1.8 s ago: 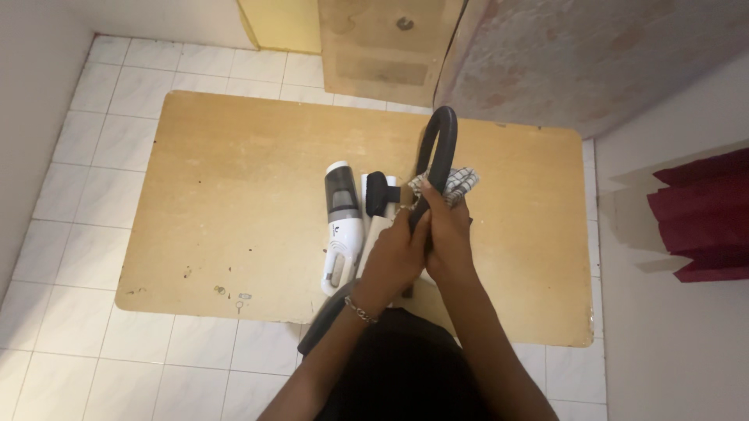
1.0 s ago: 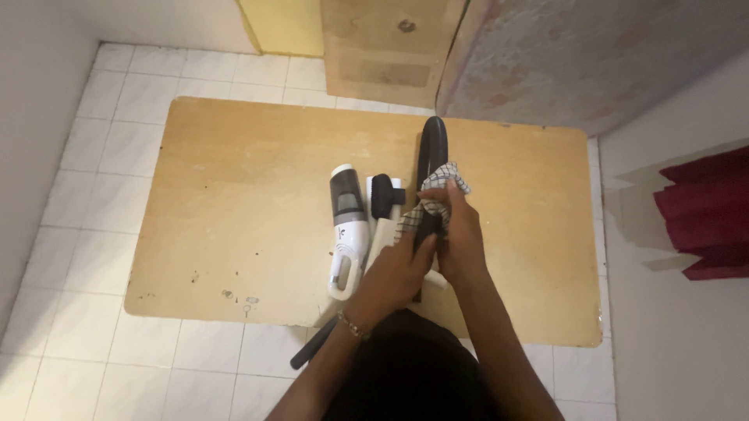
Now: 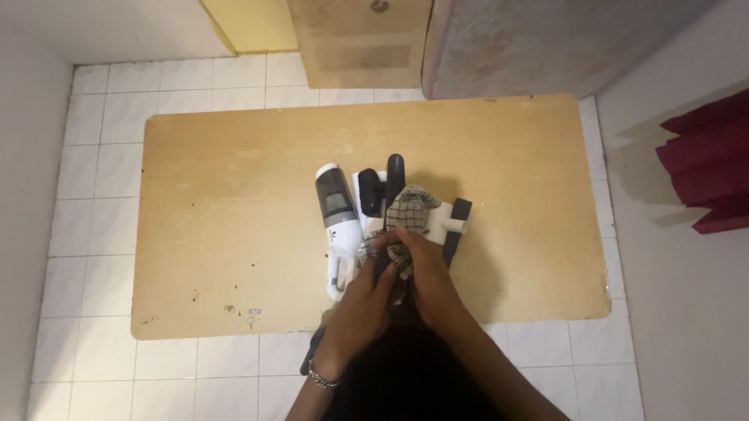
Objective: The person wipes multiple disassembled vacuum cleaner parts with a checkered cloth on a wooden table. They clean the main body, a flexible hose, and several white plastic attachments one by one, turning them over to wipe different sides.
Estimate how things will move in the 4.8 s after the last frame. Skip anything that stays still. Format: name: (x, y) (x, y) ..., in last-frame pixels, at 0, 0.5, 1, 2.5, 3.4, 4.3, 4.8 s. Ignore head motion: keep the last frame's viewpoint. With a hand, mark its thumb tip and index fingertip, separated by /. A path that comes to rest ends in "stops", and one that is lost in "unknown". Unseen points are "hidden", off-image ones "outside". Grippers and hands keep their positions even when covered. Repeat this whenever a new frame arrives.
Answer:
black flexible vacuum hose: (394, 187) (414, 244) (385, 248) (405, 263) (394, 254) (396, 273) (378, 261)
checkered cloth: (406, 214) (399, 232) (412, 209) (395, 241) (415, 231) (397, 234) (410, 212)
left hand: (393, 267)/(394, 253) (408, 298)/(405, 284) (396, 261)/(389, 261) (389, 325)/(379, 319) (393, 290)/(379, 289) (385, 332)/(373, 327) (385, 280)/(365, 258)
right hand: (407, 232)/(384, 248) (440, 187)/(414, 195) (399, 233)/(382, 239) (431, 203)/(420, 205) (425, 200)/(409, 197) (423, 200)/(421, 192) (387, 232)/(386, 214)

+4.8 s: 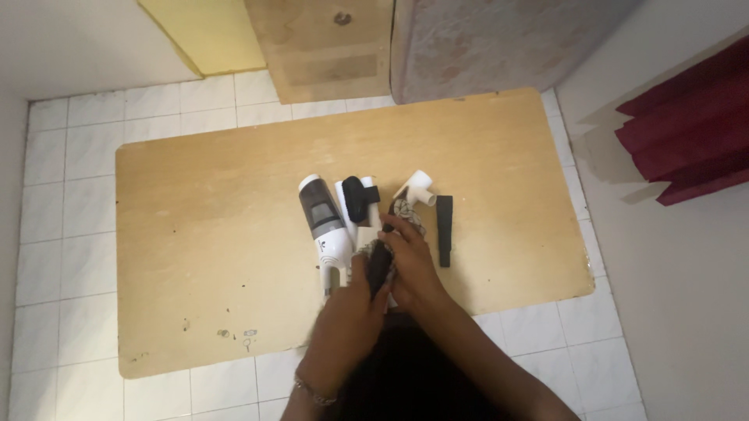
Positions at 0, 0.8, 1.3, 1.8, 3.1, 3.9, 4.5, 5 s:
black flexible vacuum hose: (378, 267) (424, 256) (434, 251) (446, 266) (482, 285) (471, 275) (486, 296) (413, 266)
checkered cloth: (404, 215) (442, 175) (494, 156) (467, 129) (484, 159) (513, 160) (455, 175) (437, 239)
left hand: (387, 284)/(365, 265) (401, 326)/(397, 305) (408, 323)/(412, 298) (420, 332)/(423, 308) (437, 360)/(447, 331) (438, 344)/(445, 339) (440, 354)/(446, 343) (376, 298)/(387, 298)
right hand: (383, 237)/(380, 220) (463, 161)/(478, 133) (535, 161)/(541, 133) (495, 153)/(486, 127) (516, 156)/(507, 145) (534, 133)/(536, 131) (483, 161)/(483, 137) (470, 232)/(451, 234)

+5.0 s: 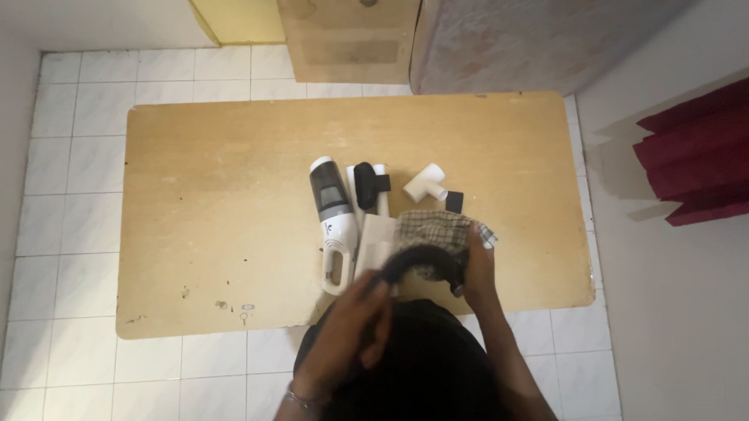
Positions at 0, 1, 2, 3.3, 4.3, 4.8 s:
black flexible vacuum hose: (415, 256) (309, 257) (251, 237) (358, 264) (335, 267) (401, 236)
checkered cloth: (440, 232) (428, 243) (344, 249) (396, 178) (368, 258) (489, 177)
left hand: (379, 284)/(389, 285) (274, 263)/(310, 273) (198, 261)/(244, 262) (302, 320)/(317, 324) (345, 277)/(351, 255) (377, 294)/(367, 281)
right hand: (474, 226)/(454, 227) (535, 252)/(471, 281) (369, 241)/(365, 223) (451, 159)/(427, 146) (351, 295)/(347, 229) (474, 213)/(474, 175)

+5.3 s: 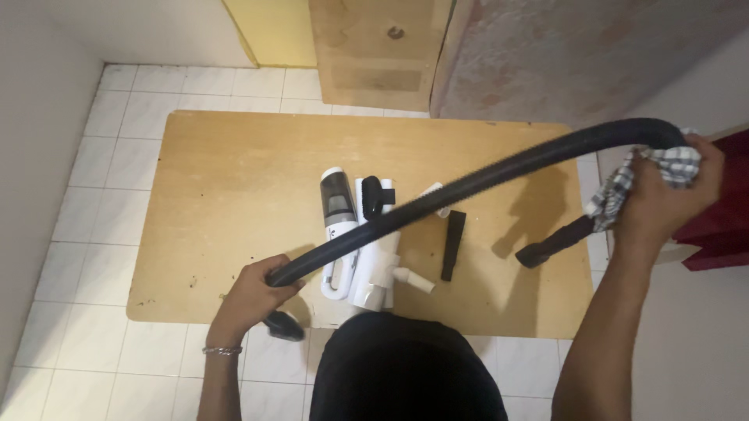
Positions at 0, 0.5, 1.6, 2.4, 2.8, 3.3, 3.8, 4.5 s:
black flexible vacuum hose: (468, 187) (434, 123) (434, 124) (446, 120) stops
checkered cloth: (638, 178) (592, 198) (495, 220) (491, 232) (482, 249) (431, 243) (359, 224) (398, 262)
black brush attachment: (373, 196) (373, 196) (373, 196) (373, 196) (368, 194) (355, 189) (361, 221) (390, 253)
left hand: (304, 284)/(297, 282) (282, 223)/(280, 242) (390, 188)/(380, 189) (410, 194)/(403, 203) (378, 206)/(358, 173) (362, 195)/(339, 164) (337, 202)/(367, 197) (369, 230)/(383, 223)
right hand: (640, 164)/(676, 141) (601, 178)/(631, 173) (491, 202)/(499, 196) (497, 216)/(508, 209) (507, 227)/(483, 229) (444, 229)/(450, 219) (368, 214)/(371, 203) (415, 232)/(398, 231)

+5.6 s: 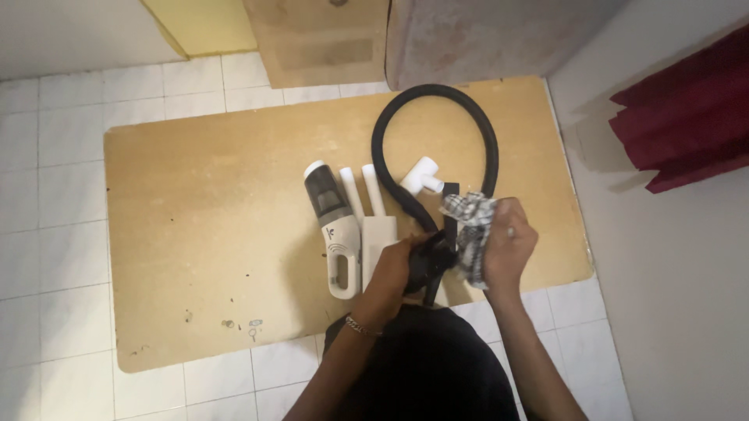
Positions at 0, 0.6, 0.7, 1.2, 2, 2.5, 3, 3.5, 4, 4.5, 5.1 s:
checkered cloth: (472, 230) (448, 249) (440, 255) (460, 243) (425, 277) (429, 305) (390, 307) (353, 288) (358, 295) (397, 294) (473, 228)
black brush attachment: (428, 260) (433, 262) (431, 273) (436, 266) (376, 242) (340, 278) (311, 296) (298, 289) (277, 257) (324, 231) (449, 196)
left hand: (414, 238)/(437, 239) (416, 238)/(435, 238) (418, 234)/(437, 243) (419, 239)/(442, 246) (380, 235)/(406, 236) (380, 277)/(388, 306) (357, 253)/(375, 288) (344, 266)/(357, 255) (316, 245)/(338, 257) (352, 245)/(367, 246) (368, 253)/(359, 257)
right hand: (501, 204)/(482, 218) (453, 243)/(452, 236) (444, 249)/(443, 242) (478, 226)/(476, 226) (446, 257)/(443, 261) (424, 265)/(415, 261) (371, 272)/(369, 285) (355, 264)/(353, 270) (339, 293)/(353, 275) (370, 309)/(386, 272) (454, 209)/(467, 214)

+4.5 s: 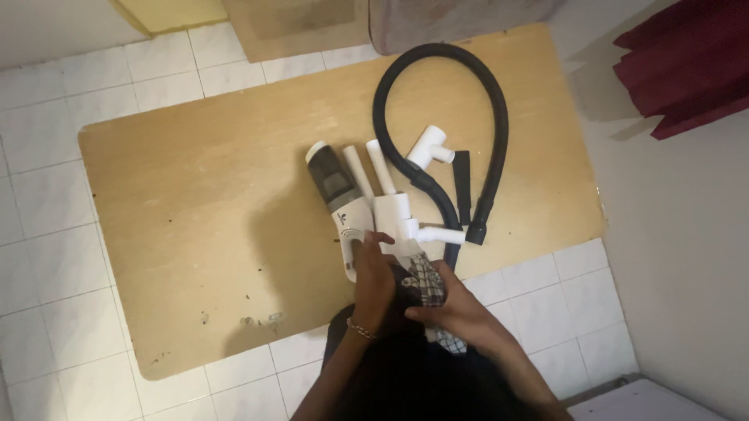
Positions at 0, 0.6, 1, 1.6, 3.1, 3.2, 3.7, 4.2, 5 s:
checkered cloth: (429, 292) (493, 209) (475, 177) (426, 242) (486, 152) (498, 154) (488, 176) (478, 221) (525, 222)
black brush attachment: (404, 292) (527, 216) (496, 194) (490, 239) (490, 239) (490, 239) hidden hidden hidden
large white floor nozzle: (397, 225) (397, 225) (397, 225) (399, 242) (452, 250) (444, 249) (440, 258) (428, 252) (457, 255)
left hand: (374, 243)/(388, 240) (385, 243)/(375, 247) (393, 251)/(385, 253) (395, 255)/(387, 258) (451, 292)/(460, 248) (443, 289)/(452, 248) (433, 298)/(444, 255) (429, 305)/(440, 248) (442, 323)/(450, 237)
right hand: (405, 312)/(414, 268) (473, 191)/(484, 194) (448, 185)/(488, 179) (437, 253)/(430, 228) (492, 169)/(500, 148) (502, 157)/(508, 149) (488, 174)/(497, 170) (477, 211)/(478, 213) (550, 204)/(526, 204)

